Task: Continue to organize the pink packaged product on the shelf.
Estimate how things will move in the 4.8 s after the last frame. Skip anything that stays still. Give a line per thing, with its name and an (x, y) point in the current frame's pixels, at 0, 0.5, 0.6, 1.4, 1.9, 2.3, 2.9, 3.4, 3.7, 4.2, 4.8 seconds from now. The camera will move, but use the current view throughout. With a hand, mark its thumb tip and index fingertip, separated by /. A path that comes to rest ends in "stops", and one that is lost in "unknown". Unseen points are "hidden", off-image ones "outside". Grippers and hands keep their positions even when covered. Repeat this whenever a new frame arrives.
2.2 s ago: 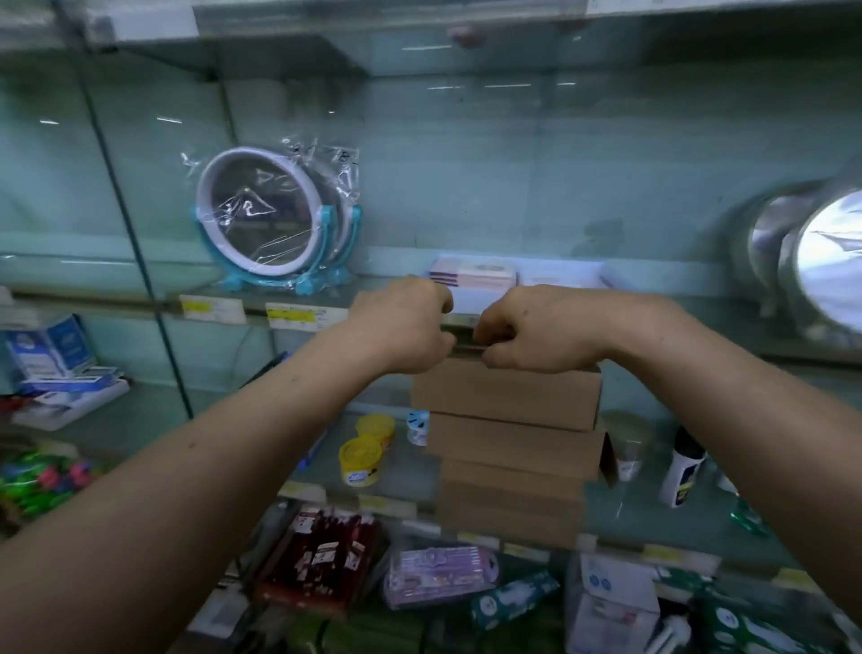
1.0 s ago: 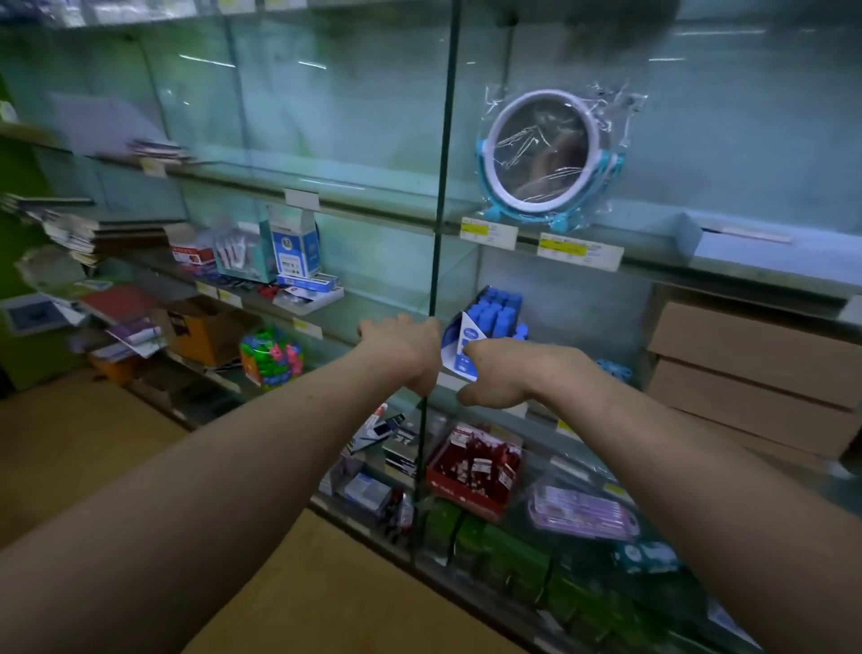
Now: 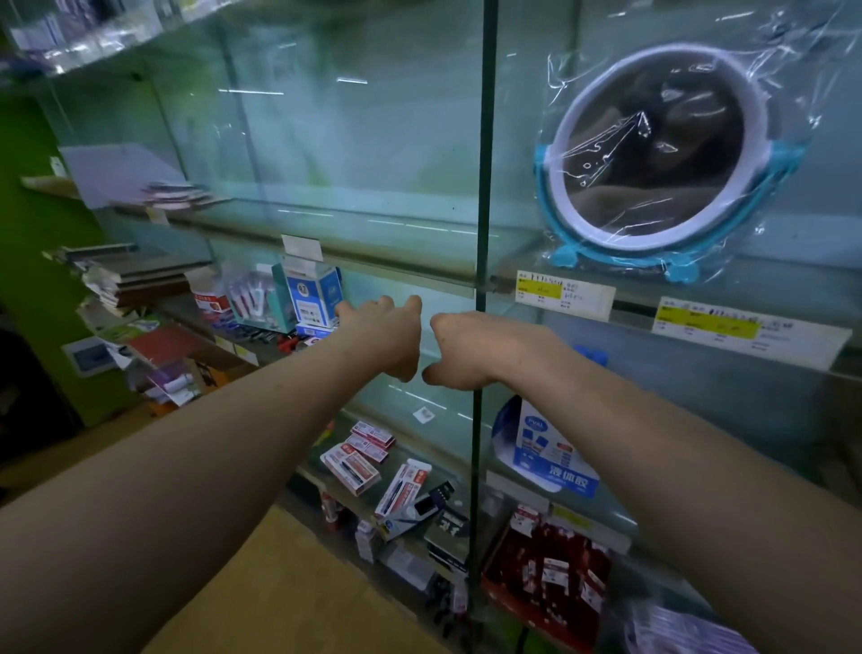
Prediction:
pink cartoon packet: hidden hidden hidden hidden hidden hidden hidden hidden (165, 191) (167, 191) (171, 163)
left hand: (407, 373)/(409, 304) (368, 338)/(373, 272) (358, 333)/(365, 265) (234, 253)/(247, 200) (234, 186)/(246, 152) (246, 179)/(255, 145) (207, 184)/(217, 151) (166, 188)/(174, 156) (158, 202)/(168, 170) (160, 201)/(169, 194) (161, 162)/(170, 165)
right hand: (425, 369)/(435, 345) (394, 331)/(406, 324) (381, 326)/(394, 320) (242, 236)/(271, 210) (251, 179)/(276, 163) (254, 170)/(272, 159) (202, 176)/(222, 167) (162, 182)/(183, 173) (155, 196)/(175, 188) (171, 187)/(173, 193) (177, 171)/(180, 167)

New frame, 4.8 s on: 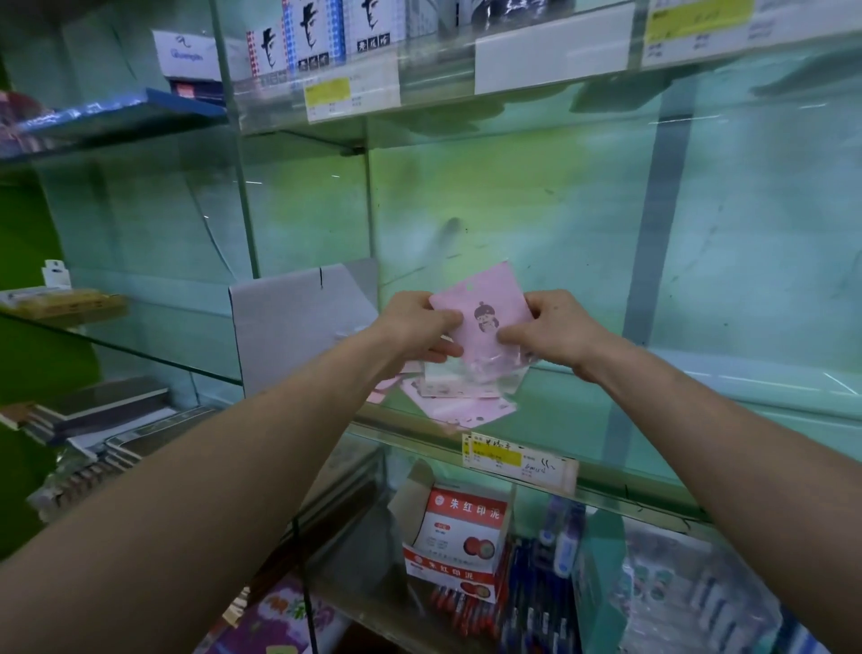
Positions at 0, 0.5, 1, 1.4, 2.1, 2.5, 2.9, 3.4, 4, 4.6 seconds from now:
pink cartoon packet: (483, 317) (492, 340) (490, 337) (496, 340) (542, 337) (695, 356) hidden hidden hidden hidden
pink cartoon packet: (461, 382) (477, 386) (478, 376) (475, 373) (474, 327) (586, 352) hidden hidden hidden hidden
left hand: (460, 314)/(453, 314) (476, 397)/(458, 347) (467, 368)/(455, 365) (445, 350)/(452, 353) (478, 304)/(449, 351) (558, 312)/(521, 379) outside unknown
right hand: (502, 335)/(497, 324) (511, 349)/(508, 350) (511, 345)/(504, 352) (530, 352)/(532, 370) (564, 348)/(562, 358) (714, 353)/(710, 387) unknown

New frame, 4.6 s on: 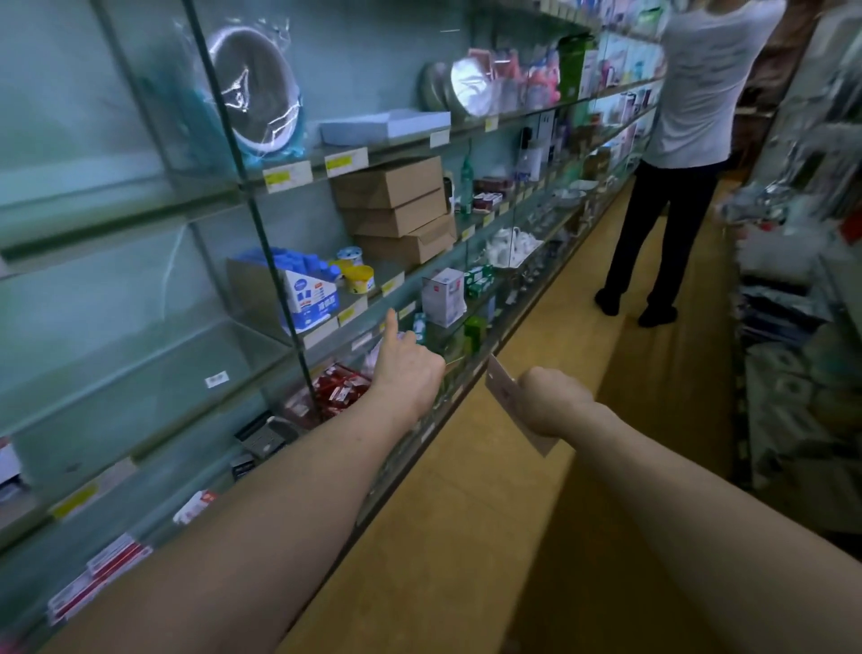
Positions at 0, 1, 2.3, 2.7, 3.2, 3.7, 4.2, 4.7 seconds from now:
pink cartoon packet: (515, 402) (605, 275) (549, 190) (512, 176) (492, 151) (472, 97) (432, 74) (391, 77)
pink cartoon packet: hidden hidden hidden hidden (486, 140) (463, 93) (420, 69) (384, 70)
left hand: (422, 371)/(418, 378) (538, 264)/(537, 272) (511, 189)/(514, 193) (486, 174)/(482, 178) (479, 148)/(479, 152) (464, 90)/(453, 97) (420, 52)/(411, 72) (372, 57)/(378, 72)
right hand: (510, 393)/(522, 408) (609, 272)/(613, 278) (552, 192)/(564, 193) (527, 174)/(523, 177) (511, 148)/(505, 150) (493, 94)/(488, 99) (452, 74)/(453, 79) (407, 75)/(406, 80)

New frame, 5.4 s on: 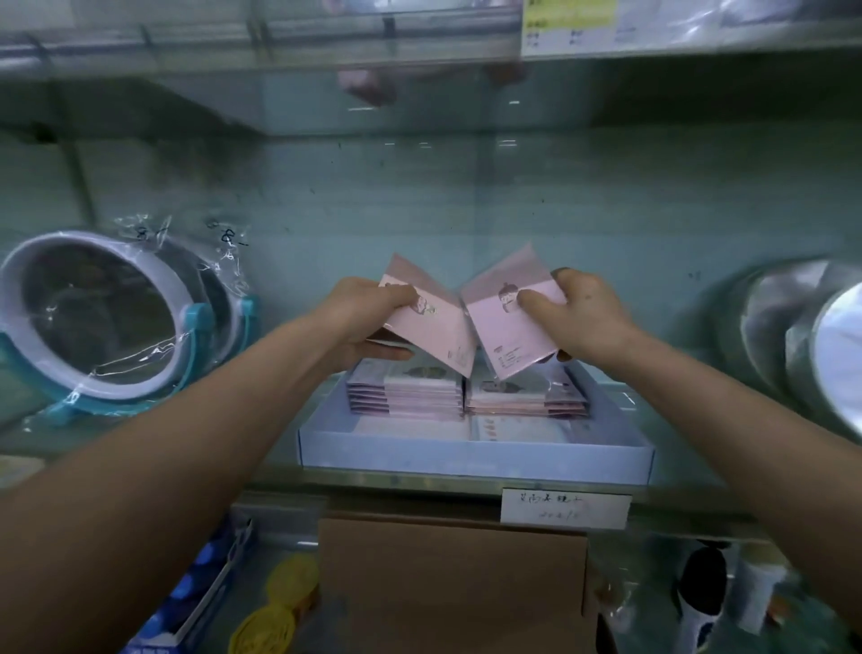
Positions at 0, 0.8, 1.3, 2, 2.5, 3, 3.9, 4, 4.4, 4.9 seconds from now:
pink cartoon packet: (515, 312) (502, 335) (417, 352) (419, 393) (379, 426) (404, 426) stops
pink cartoon packet: (430, 316) (392, 318) (383, 299) (353, 287) (377, 298) (418, 328) (446, 341) (455, 326) (498, 321) (507, 328)
left hand: (416, 300)/(416, 307) (382, 305)/(390, 307) (409, 333)/(419, 321) (326, 263)/(335, 273) (348, 270)/(358, 281) (393, 308)/(403, 312) (395, 337)/(406, 332) (402, 322)/(411, 316) (471, 311)/(480, 303) (462, 320)/(460, 330)
right hand: (525, 291)/(526, 297) (518, 330)/(502, 306) (494, 349)/(454, 308) (460, 357)/(432, 350) (394, 420)/(449, 442) (474, 348)/(456, 286) (497, 348)/(473, 338) (508, 327)/(513, 293) (536, 300)/(521, 301) (547, 323)/(553, 330)

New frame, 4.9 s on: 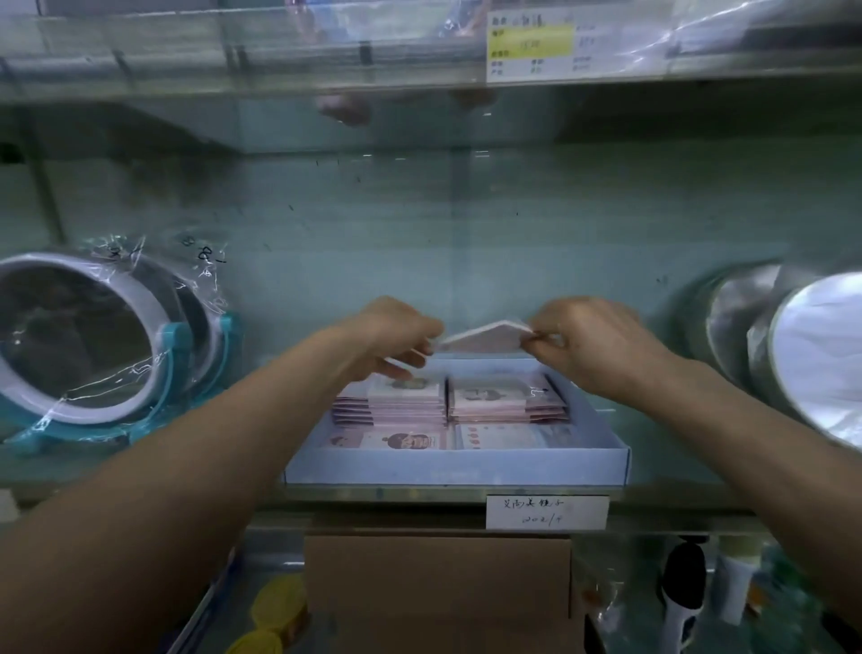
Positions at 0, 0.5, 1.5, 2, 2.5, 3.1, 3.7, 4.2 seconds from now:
pink cartoon packet: (389, 438) (415, 437) (397, 367) (417, 378) (418, 375) (424, 375) (408, 372) (408, 372)
pink cartoon packet: (486, 337) (481, 383) (482, 397) stops
left hand: (443, 330)/(441, 340) (415, 441)/(390, 446) (371, 335)/(390, 333) (420, 382)/(417, 366) (419, 385)/(421, 365) (435, 380)/(422, 373) (425, 381)/(407, 382) (406, 365)/(386, 361)
right hand: (525, 330)/(531, 337) (511, 380)/(503, 387) (429, 350)/(443, 336) (451, 352)/(456, 366) (456, 385)/(460, 387) (463, 398)/(454, 388) (480, 390)/(456, 390) (472, 395)/(456, 403)

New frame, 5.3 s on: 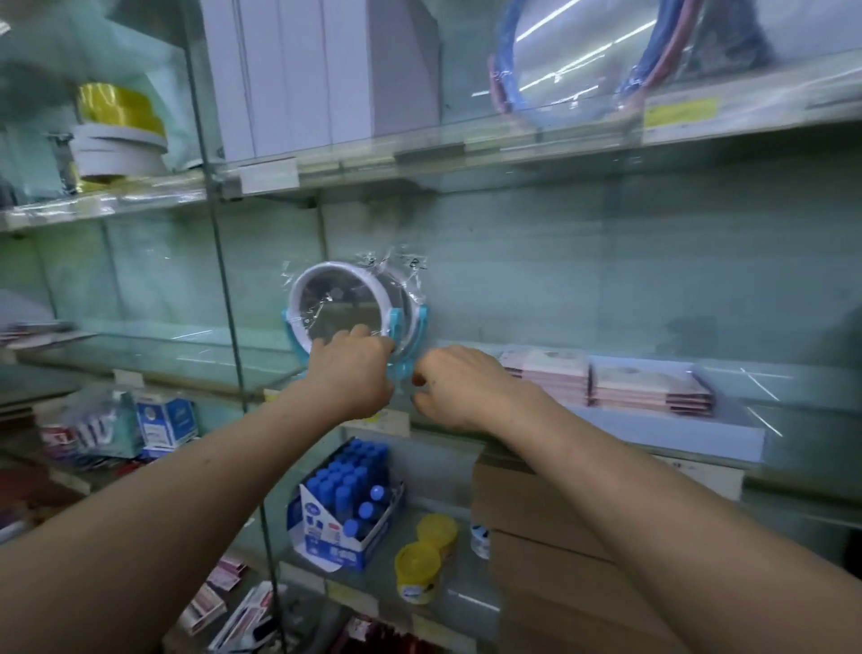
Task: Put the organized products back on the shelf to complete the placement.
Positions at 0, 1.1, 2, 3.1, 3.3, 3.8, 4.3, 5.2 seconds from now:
left hand: (391, 376)/(391, 342) (80, 395)/(100, 361) (107, 339)/(113, 317) (5, 334)/(18, 314) (3, 331)/(15, 314) (21, 323)/(29, 309) (20, 320)/(23, 304) (13, 323)/(23, 306)
right hand: (417, 387)/(424, 389) (111, 395)/(108, 397) (133, 336)/(129, 334) (24, 330)/(15, 329) (23, 327)/(13, 326) (43, 318)/(41, 317) (35, 316)/(40, 315) (8, 325)/(12, 324)

